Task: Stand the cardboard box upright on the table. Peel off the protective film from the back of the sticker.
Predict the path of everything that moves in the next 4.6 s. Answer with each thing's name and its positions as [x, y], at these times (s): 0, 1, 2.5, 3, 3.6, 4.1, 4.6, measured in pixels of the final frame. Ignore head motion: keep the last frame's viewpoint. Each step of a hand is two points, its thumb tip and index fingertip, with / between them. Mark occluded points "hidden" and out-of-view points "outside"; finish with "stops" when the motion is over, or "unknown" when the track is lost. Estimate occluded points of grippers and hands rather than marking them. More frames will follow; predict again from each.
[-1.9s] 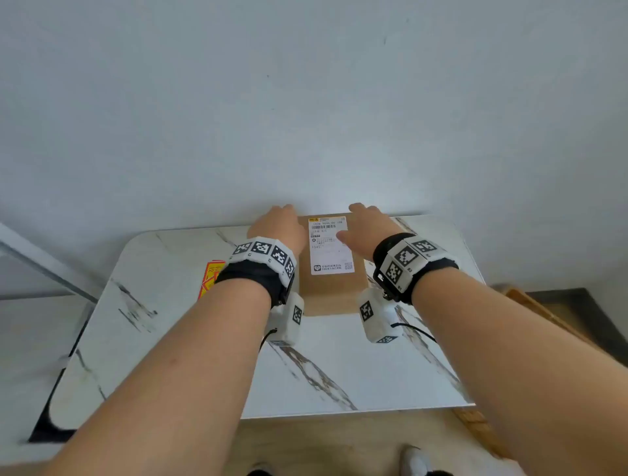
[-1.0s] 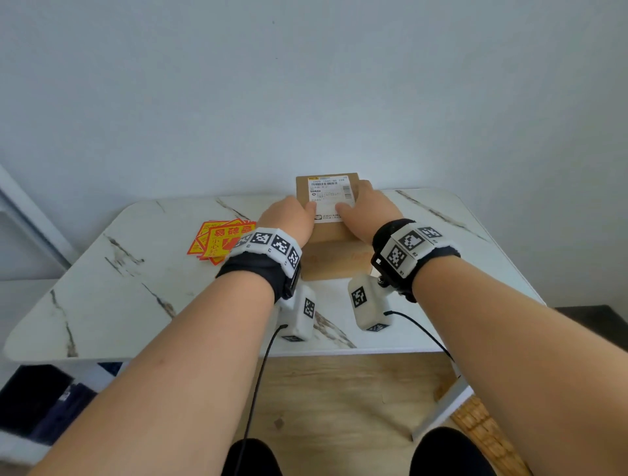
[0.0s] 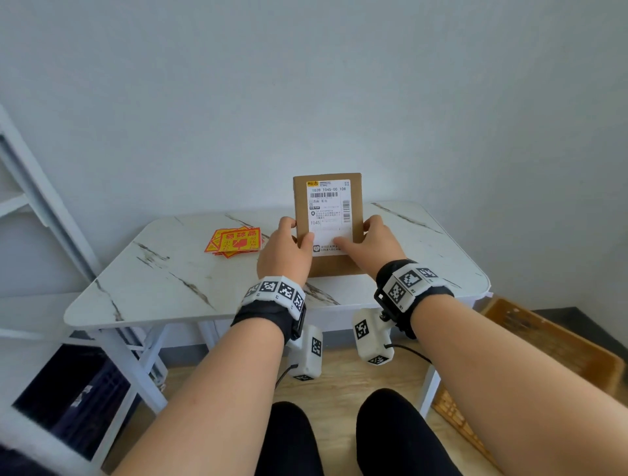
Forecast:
brown cardboard box with shipping label: [329, 222] [337, 208] stops
yellow and red fragile sticker: [240, 239] [240, 239] [242, 238] [242, 239] [254, 250] [314, 276] [312, 275]
left hand: [309, 231]/[297, 225] [321, 233]/[306, 225] [240, 268]/[234, 251] [235, 265]/[236, 251] [229, 244]/[229, 246] [292, 281]/[290, 285] [294, 287]/[294, 287]
right hand: [337, 237]/[361, 226] [349, 236]/[363, 227] [256, 246]/[258, 247] [260, 247]/[264, 244] [286, 248]/[278, 252] [329, 270]/[321, 267] [316, 288]/[310, 291]

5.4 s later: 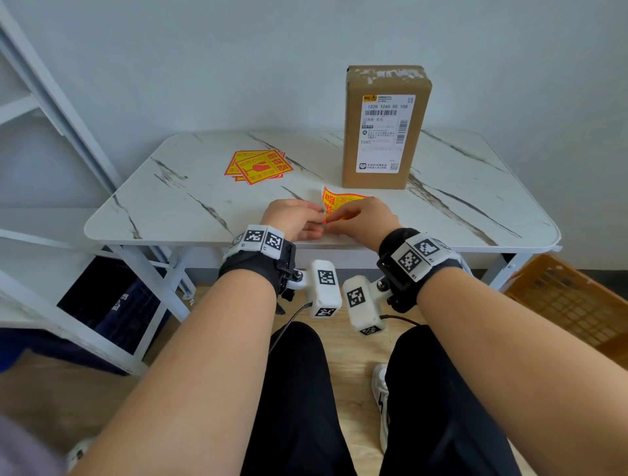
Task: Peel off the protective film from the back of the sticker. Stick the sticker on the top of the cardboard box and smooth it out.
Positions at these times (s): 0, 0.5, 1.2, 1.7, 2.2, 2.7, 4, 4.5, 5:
yellow and red fragile sticker: [341, 204] [340, 204] [351, 207] [332, 177] [354, 171] [356, 167] [394, 68] [387, 54] [389, 61]
translucent white sticker backing film: hidden hidden [328, 209] [281, 195] [276, 196] [258, 181] hidden hidden hidden
left hand: [323, 217]/[321, 211] [324, 219]/[320, 212] [312, 215]/[316, 210] [250, 205]/[258, 203] [246, 211]/[244, 210] [341, 188]/[331, 178] [355, 61]/[345, 59] [357, 52]/[365, 53] [369, 69]/[366, 55]
right hand: [316, 225]/[323, 227] [318, 223]/[322, 226] [360, 203]/[363, 211] [365, 177]/[359, 187] [379, 165]/[374, 173] [366, 165]/[357, 170] [429, 73]/[437, 57] [411, 48]/[411, 36] [409, 58]/[411, 44]

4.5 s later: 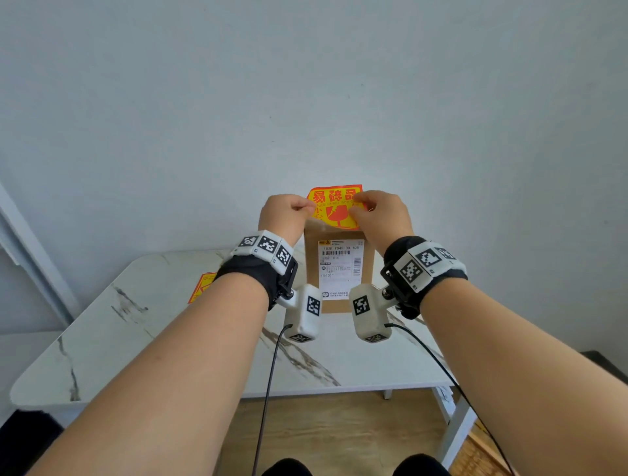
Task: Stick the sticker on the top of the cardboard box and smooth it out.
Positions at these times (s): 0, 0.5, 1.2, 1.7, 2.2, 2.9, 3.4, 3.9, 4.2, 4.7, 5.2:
brown cardboard box with shipping label: [339, 263] [339, 263] [339, 263] [339, 263] [341, 273] stops
yellow and red fragile sticker: [336, 207] [338, 211] [337, 212] [337, 216] [340, 225] [340, 229] stops
left hand: [310, 206]/[317, 206] [321, 219]/[318, 205] [318, 222]/[315, 204] [317, 223]/[327, 210] [321, 221]/[328, 221] [327, 220]/[330, 216] [330, 221]/[340, 220] [330, 219]/[332, 216] [335, 228]/[330, 216] [337, 235]/[326, 215] [343, 238]/[329, 217]
right hand: [355, 204]/[354, 192] [355, 210]/[356, 196] [355, 213]/[354, 200] [358, 218]/[345, 211] [363, 221]/[345, 216] [358, 218]/[342, 210] [358, 217]/[346, 214] [365, 222]/[356, 216] [359, 225]/[354, 218] [353, 232]/[359, 214] [367, 228]/[358, 217]

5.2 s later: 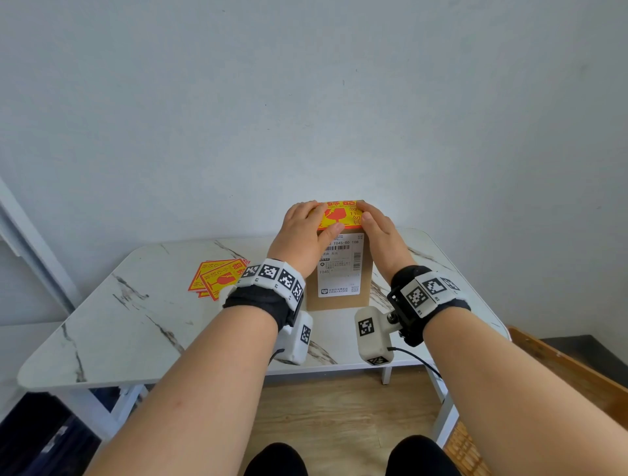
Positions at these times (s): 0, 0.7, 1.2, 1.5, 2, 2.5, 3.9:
brown cardboard box with shipping label: [339, 259] [339, 257] [337, 246] [339, 244] [338, 248] [335, 246] [326, 216]
yellow and red fragile sticker: [339, 215] [335, 215] [337, 237] [339, 242] [338, 247] [334, 207] [324, 182]
left hand: [338, 222]/[324, 202] [323, 230]/[314, 225] [317, 246]/[297, 206] [316, 251]/[323, 204] [312, 251]/[328, 212] [306, 219]/[301, 205] [309, 242]/[301, 237]
right hand: [362, 212]/[353, 202] [363, 220]/[359, 220] [366, 237]/[378, 197] [362, 244]/[346, 207] [354, 244]/[352, 210] [365, 213]/[377, 203] [342, 232]/[354, 225]

